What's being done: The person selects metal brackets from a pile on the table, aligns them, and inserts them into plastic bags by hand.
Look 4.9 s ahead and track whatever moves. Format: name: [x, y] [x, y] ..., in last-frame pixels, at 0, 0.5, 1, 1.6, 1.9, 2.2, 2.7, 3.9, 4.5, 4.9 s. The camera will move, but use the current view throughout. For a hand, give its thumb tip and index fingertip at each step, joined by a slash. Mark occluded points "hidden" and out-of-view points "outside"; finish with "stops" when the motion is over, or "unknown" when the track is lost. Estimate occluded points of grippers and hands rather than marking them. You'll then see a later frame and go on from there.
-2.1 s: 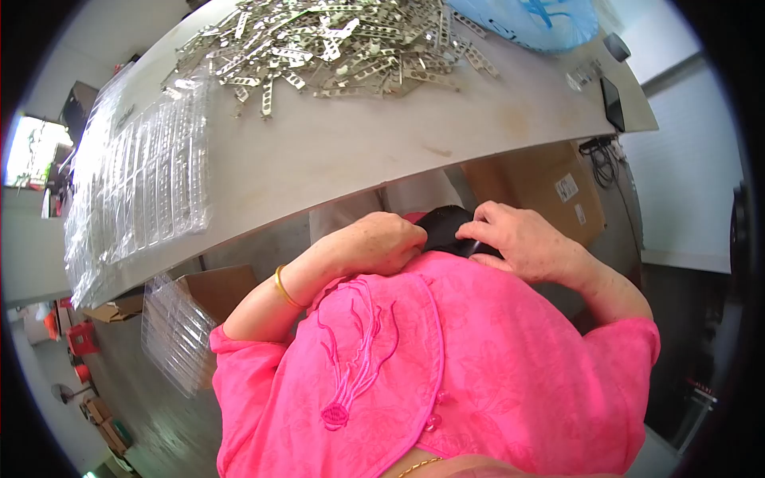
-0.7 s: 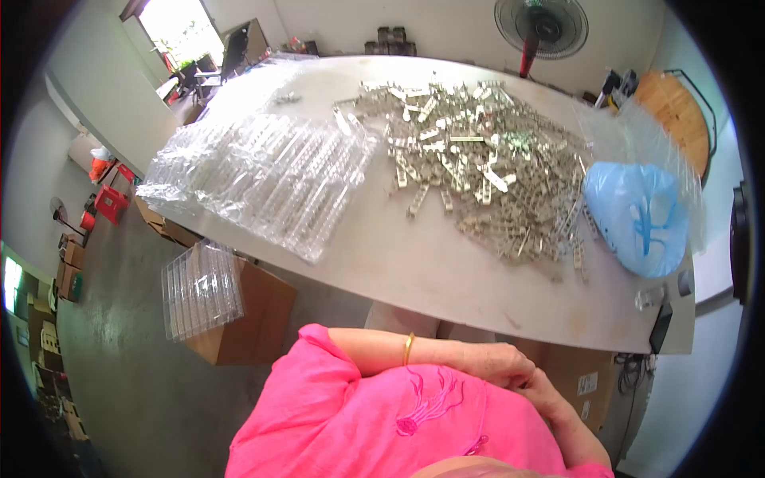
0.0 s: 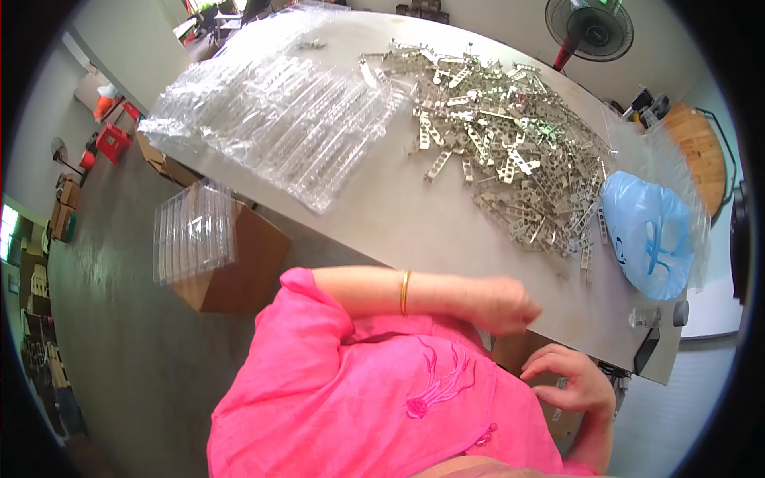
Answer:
left hand: [519, 330]/[520, 322] [520, 260]/[510, 260] [517, 248]/[502, 253] [522, 245]/[501, 248] [520, 245]/[505, 249] [520, 248]/[508, 251] [520, 246]/[509, 249] [521, 202]/[511, 210] [443, 120]/[439, 116] [432, 121]/[429, 115]
right hand: [533, 392]/[530, 375] [563, 407]/[538, 400] [549, 305]/[522, 297] [589, 279]/[578, 291] [549, 302]/[539, 290] [560, 326]/[555, 312] [560, 319]/[554, 308] [651, 272]/[634, 273] [638, 277]/[634, 267] [617, 254]/[613, 271]

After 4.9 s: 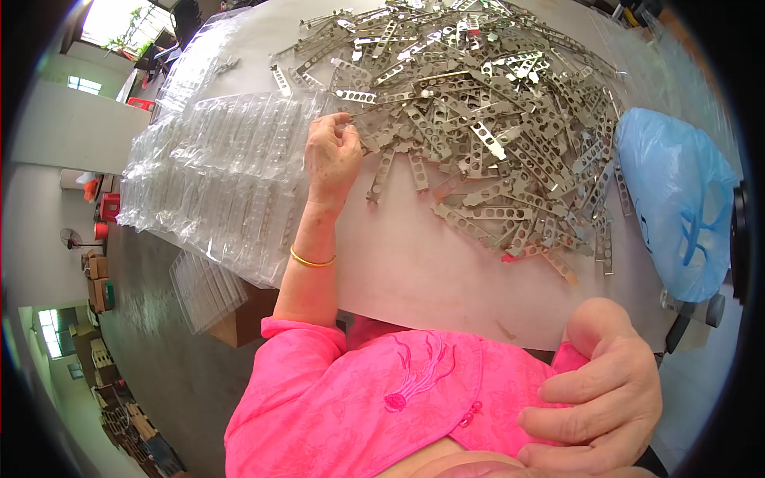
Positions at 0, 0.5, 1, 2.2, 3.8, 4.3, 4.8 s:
perforated metal bracket: hidden hidden hidden [449, 76] [462, 146] [465, 143] [472, 165]
left hand: [353, 127]/[349, 117] [378, 130]/[358, 116] [400, 127]/[375, 115] [402, 95]/[407, 86] [411, 146]/[414, 136] [411, 146]/[415, 137] [424, 149]/[441, 144]
right hand: [544, 444]/[536, 451] [550, 450]/[545, 449] [556, 469]/[549, 464] outside/[635, 470] [646, 462]/[643, 459] [534, 158]/[527, 115] [512, 188]/[506, 172]

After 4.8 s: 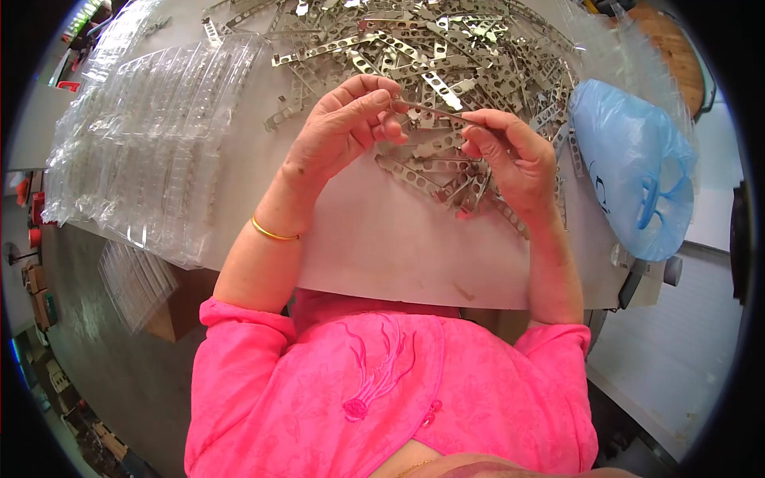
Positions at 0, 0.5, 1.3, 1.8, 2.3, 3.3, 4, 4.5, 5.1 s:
perforated metal bracket: [433, 110] [454, 122] [467, 157] [460, 170] [459, 175] [458, 176] [457, 176] [465, 167] [453, 149]
left hand: [377, 92]/[396, 88] [398, 104]/[410, 122] [432, 171]/[426, 181] [437, 196]/[424, 208] [437, 204]/[425, 215] [438, 207]/[424, 216] [437, 207]/[424, 216] [439, 196]/[428, 207] [439, 173]/[438, 172]
right hand: [477, 136]/[471, 120] [492, 136]/[489, 121] [502, 141]/[484, 124] [487, 151]/[468, 139] [483, 155]/[464, 142] [477, 165]/[459, 143] [474, 169]/[458, 146] [474, 169]/[459, 150] [457, 155]/[449, 144]

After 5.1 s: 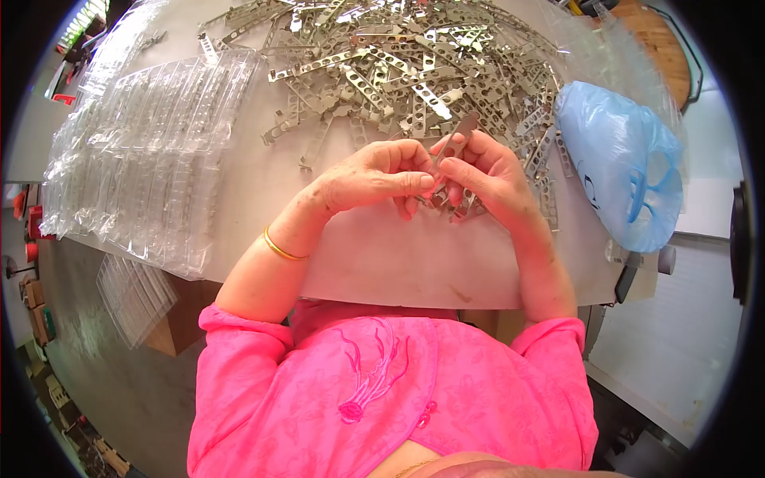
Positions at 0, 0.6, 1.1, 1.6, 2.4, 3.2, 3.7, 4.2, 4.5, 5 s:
perforated metal bracket: [445, 157] [408, 130] [336, 97] [331, 86] [365, 105] [371, 108] stops
perforated metal bracket: hidden hidden hidden [390, 144] [394, 116] [398, 125] [400, 126] stops
left hand: [432, 180]/[431, 178] [409, 140]/[417, 107] [335, 85]/[355, 86] [338, 88]/[354, 86] [377, 103]/[393, 104] [383, 110]/[397, 110] [385, 109]/[400, 110] [385, 110]/[399, 111] [386, 110]/[400, 113] [387, 112]/[403, 116]
right hand: [449, 162]/[440, 152] [409, 116]/[408, 118] [384, 112]/[395, 110] [409, 109]/[418, 110] [426, 150]/[410, 154] [428, 157]/[412, 161] [430, 158]/[413, 164] [430, 160]/[413, 165] [429, 160]/[413, 167] [431, 162]/[420, 170]

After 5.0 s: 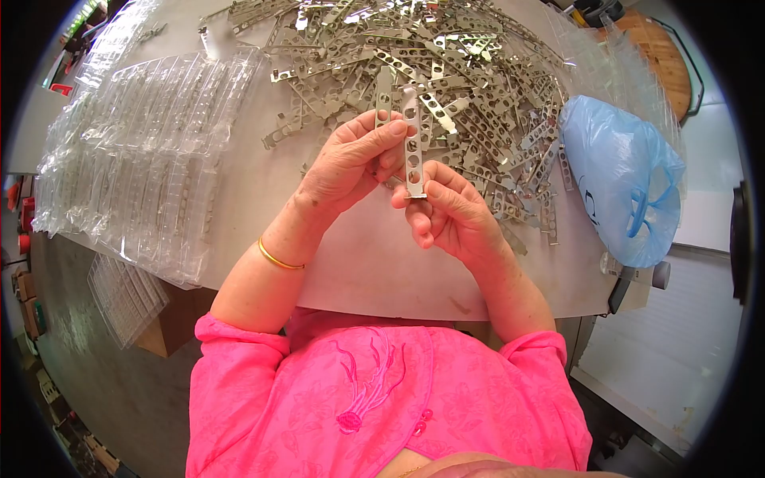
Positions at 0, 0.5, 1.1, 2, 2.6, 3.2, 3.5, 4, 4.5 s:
perforated metal bracket: [382, 119] [390, 124] [387, 126] [407, 138] [398, 133] [406, 132] [418, 148] [424, 164] [425, 165]
perforated metal bracket: [412, 142] [421, 146] [416, 135] [433, 162] [419, 139] [437, 160] [448, 159] [446, 165] [442, 166]
left hand: [398, 122]/[413, 128] [413, 136]/[418, 130] [410, 137]/[413, 132] [433, 150]/[433, 146] [417, 141]/[430, 140] [403, 121]/[419, 136] [411, 134]/[421, 144] [413, 143]/[421, 154] [417, 145]/[425, 154]
right hand: [441, 178]/[430, 185] [416, 197]/[423, 196] [414, 198]/[431, 188] [434, 178]/[448, 175] [423, 187]/[438, 176] [440, 172]/[442, 171] [449, 171]/[455, 170] [447, 178]/[454, 175] [442, 181]/[448, 176]

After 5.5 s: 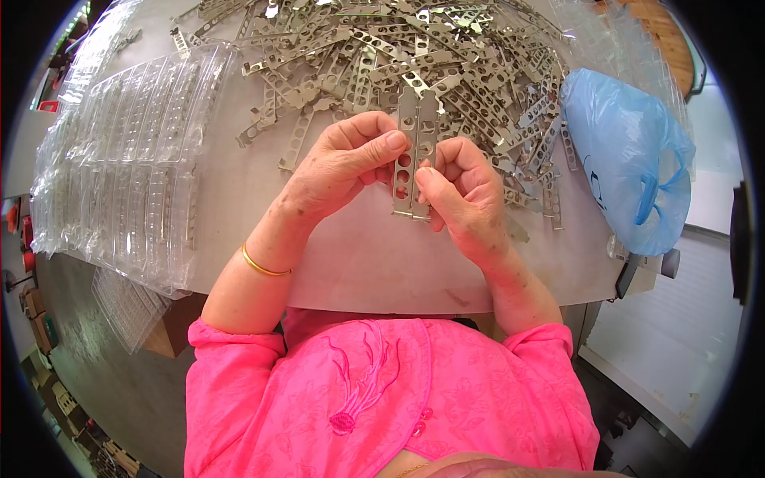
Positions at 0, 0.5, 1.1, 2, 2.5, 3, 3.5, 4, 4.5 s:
perforated metal bracket: [424, 155] [425, 156] [415, 160] [438, 148] [423, 152] stops
left hand: [397, 133]/[404, 144] [397, 135]/[404, 145] [401, 139]/[412, 148] [404, 139]/[407, 113] [395, 132]/[396, 115] [396, 136]/[399, 125] stops

